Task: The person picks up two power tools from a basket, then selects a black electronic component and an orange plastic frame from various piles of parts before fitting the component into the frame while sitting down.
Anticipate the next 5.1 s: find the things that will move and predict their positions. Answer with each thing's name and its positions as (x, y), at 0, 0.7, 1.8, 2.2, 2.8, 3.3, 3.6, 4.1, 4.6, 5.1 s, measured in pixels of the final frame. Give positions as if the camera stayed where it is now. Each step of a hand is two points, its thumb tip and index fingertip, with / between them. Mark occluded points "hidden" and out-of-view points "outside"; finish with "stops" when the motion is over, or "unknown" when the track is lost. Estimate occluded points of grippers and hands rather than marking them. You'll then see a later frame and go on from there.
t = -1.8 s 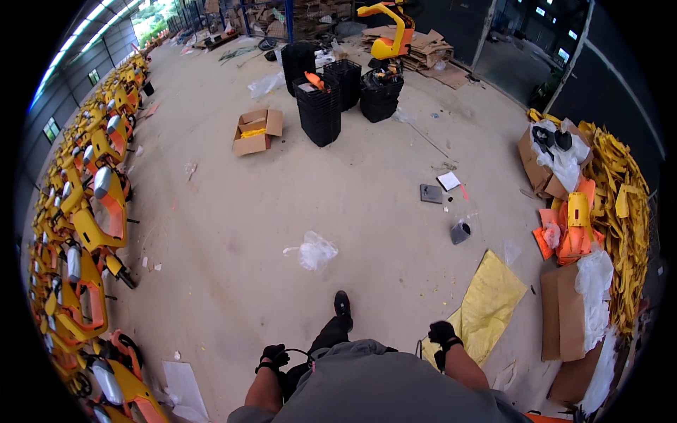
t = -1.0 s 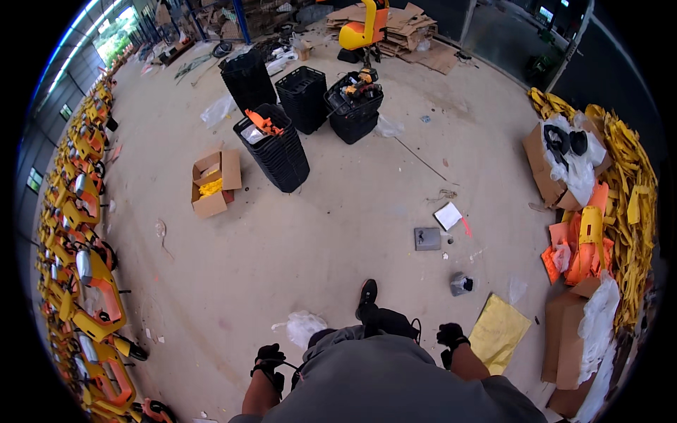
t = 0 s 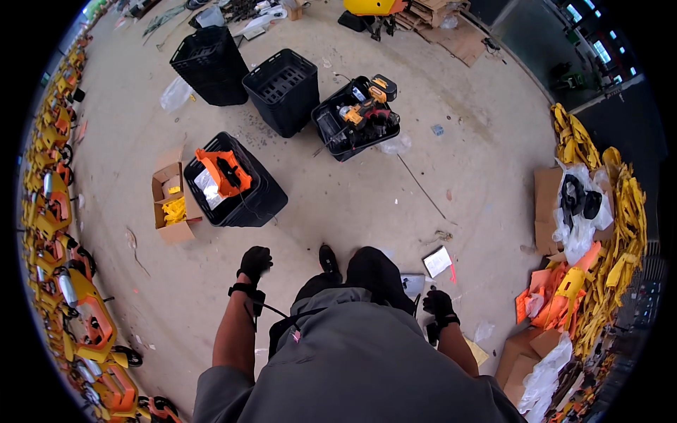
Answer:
yellow DeWalt impact wrench: (368, 104) (368, 104) (365, 112) (365, 112) (394, 118) (444, 148) (446, 140) (430, 130) (421, 122) (413, 119)
red Devon driver with long bit: (379, 116) (379, 116) (379, 116) (379, 116) (379, 116) (365, 120) (373, 128) (387, 120) (392, 127) (391, 132)
left hand: (268, 252)/(269, 258) (274, 266)/(276, 271) (315, 206)/(315, 208) (346, 168)/(343, 172) (352, 146)/(345, 141) (347, 145)/(344, 143) (351, 155)/(346, 157) (365, 141)/(362, 142) (372, 146)/(369, 150) (368, 150)/(367, 153)
right hand: (423, 298)/(426, 297) (383, 117)/(385, 118) (368, 121)/(357, 113) (368, 120)/(357, 114) (398, 125)/(394, 122) (443, 166)/(441, 155) (442, 156)/(444, 151) (424, 146)/(427, 145) (413, 133)/(418, 133) (409, 129)/(413, 129)

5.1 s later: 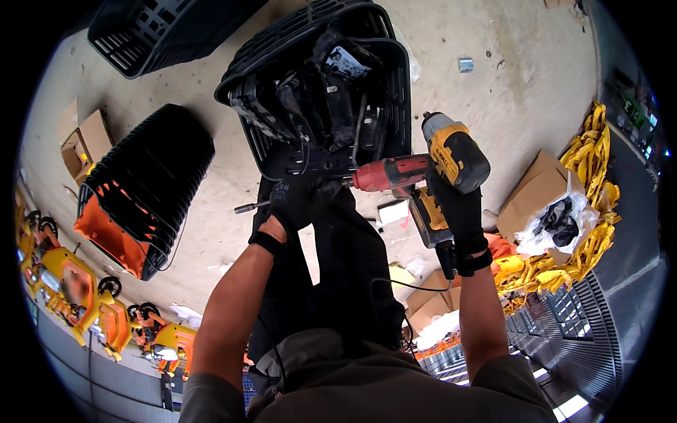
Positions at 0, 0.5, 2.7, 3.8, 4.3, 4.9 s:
yellow DeWalt impact wrench: (449, 169) (460, 192) (416, 233) (411, 239) (422, 234) (437, 223)
red Devon driver with long bit: (391, 174) (388, 167) (396, 176) (381, 193) (386, 183) (394, 157)
left hand: (334, 188)/(331, 184) (324, 182)/(314, 184) (374, 182)/(367, 154) (357, 193)/(355, 174) (363, 180)/(360, 163) (321, 146)/(295, 122)
right hand: (429, 178)/(437, 164) (436, 204)/(442, 187) (400, 235)/(411, 214) (396, 241)/(408, 222) (399, 234)/(423, 217) (421, 221)/(433, 204)

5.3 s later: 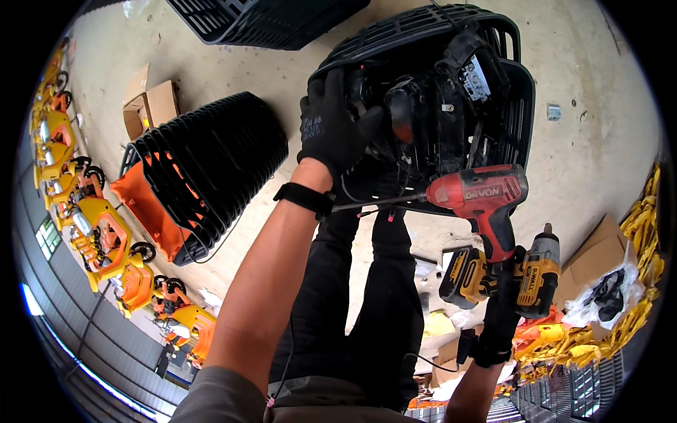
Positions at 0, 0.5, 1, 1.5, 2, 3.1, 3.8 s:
yellow DeWalt impact wrench: (521, 277) (522, 275) (519, 269) (518, 264) (518, 265) (516, 263) (526, 236)
red Devon driver with long bit: (479, 197) (476, 194) (468, 186) (464, 179) (465, 175) (463, 174) (452, 155)
black headlight unit with red-tipped cable: (362, 106) (346, 171) (346, 175) (334, 176) (318, 146) (368, 130) (373, 123)
left hand: (375, 112)/(345, 69) (344, 204)/(315, 163) (340, 215)/(300, 165) (324, 218)/(282, 177) (313, 204)/(248, 161) (364, 159)/(373, 136) (372, 185)/(351, 149)
right hand: (503, 274)/(523, 256) (507, 272)/(523, 252) (503, 265)/(519, 247) (500, 260)/(517, 242) (501, 262)/(514, 243) (499, 259)/(513, 240) (499, 238)/(516, 221)

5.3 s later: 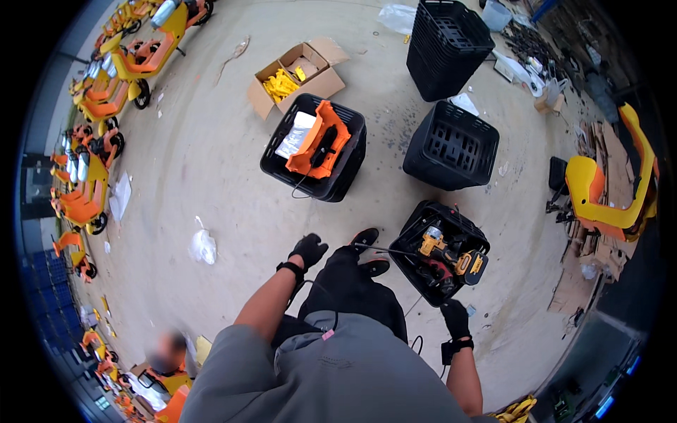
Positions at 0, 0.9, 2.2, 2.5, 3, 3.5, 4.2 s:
black headlight unit with red-tipped cable: hidden hidden hidden hidden hidden (430, 208) (411, 228)
left hand: (325, 245)/(317, 240) (325, 182)/(316, 177) (313, 167)/(318, 164) (321, 176)/(329, 171) (370, 223)/(375, 220) (431, 204)/(432, 190) (454, 202)/(442, 210)
right hand: (442, 306)/(444, 302) (352, 337)/(353, 340) (306, 328)/(299, 332) (302, 336)/(299, 333) (271, 366)/(268, 364) (263, 370)/(262, 367) (290, 367)/(288, 364)

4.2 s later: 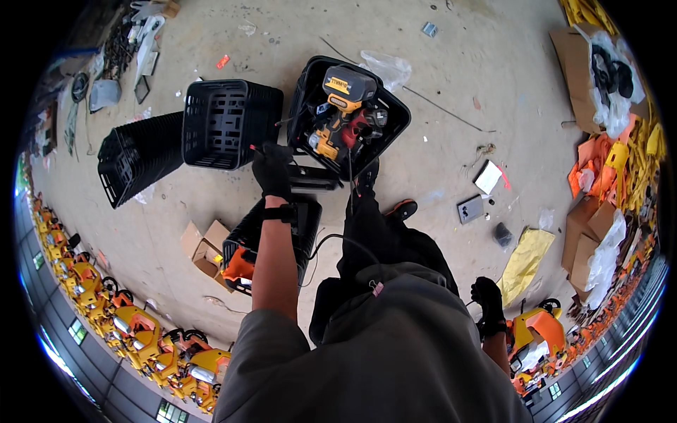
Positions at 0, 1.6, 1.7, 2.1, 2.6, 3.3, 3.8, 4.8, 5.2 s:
black headlight unit with red-tipped cable: (312, 177) (531, 347) (484, 308) (524, 295) (516, 300) (539, 297) (567, 281) (566, 282) (560, 297)
left hand: (266, 143)/(281, 149) (548, 341)/(515, 352) (558, 320)/(524, 341) (537, 313)/(564, 284) (499, 304)/(532, 281) (550, 294)/(545, 278) (581, 259)/(571, 258) (579, 257)/(573, 260) (573, 275)/(569, 274)
right hand: (480, 282)/(478, 279) (488, 238)/(463, 225) (484, 247)/(458, 230) (512, 280)/(511, 253) (521, 302)/(522, 286) (548, 305)/(547, 292) (568, 303)/(568, 289) (559, 301)/(565, 294) (552, 313)/(559, 310)

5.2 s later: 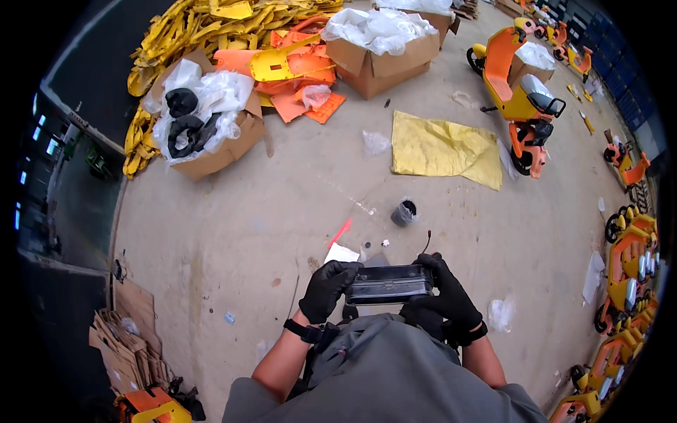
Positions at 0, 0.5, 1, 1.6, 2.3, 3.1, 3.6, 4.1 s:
black headlight unit with red-tipped cable: (388, 284) (497, 214) (527, 186) (513, 121) (473, 66) (424, 39) (367, 23) (332, 85)
left hand: (350, 271)/(356, 268) (470, 198)/(469, 198) (513, 167)/(511, 173) (496, 105)/(495, 113) (456, 58)/(456, 62) (421, 38)/(406, 43) (363, 24)/(358, 34) (332, 82)/(339, 89)
right hand: (412, 302)/(421, 258) (516, 229)/(513, 201) (542, 203)/(541, 181) (530, 128)/(523, 116) (487, 70)/(472, 59) (432, 33)/(424, 33) (375, 14)/(368, 17) (327, 15)/(325, 19)

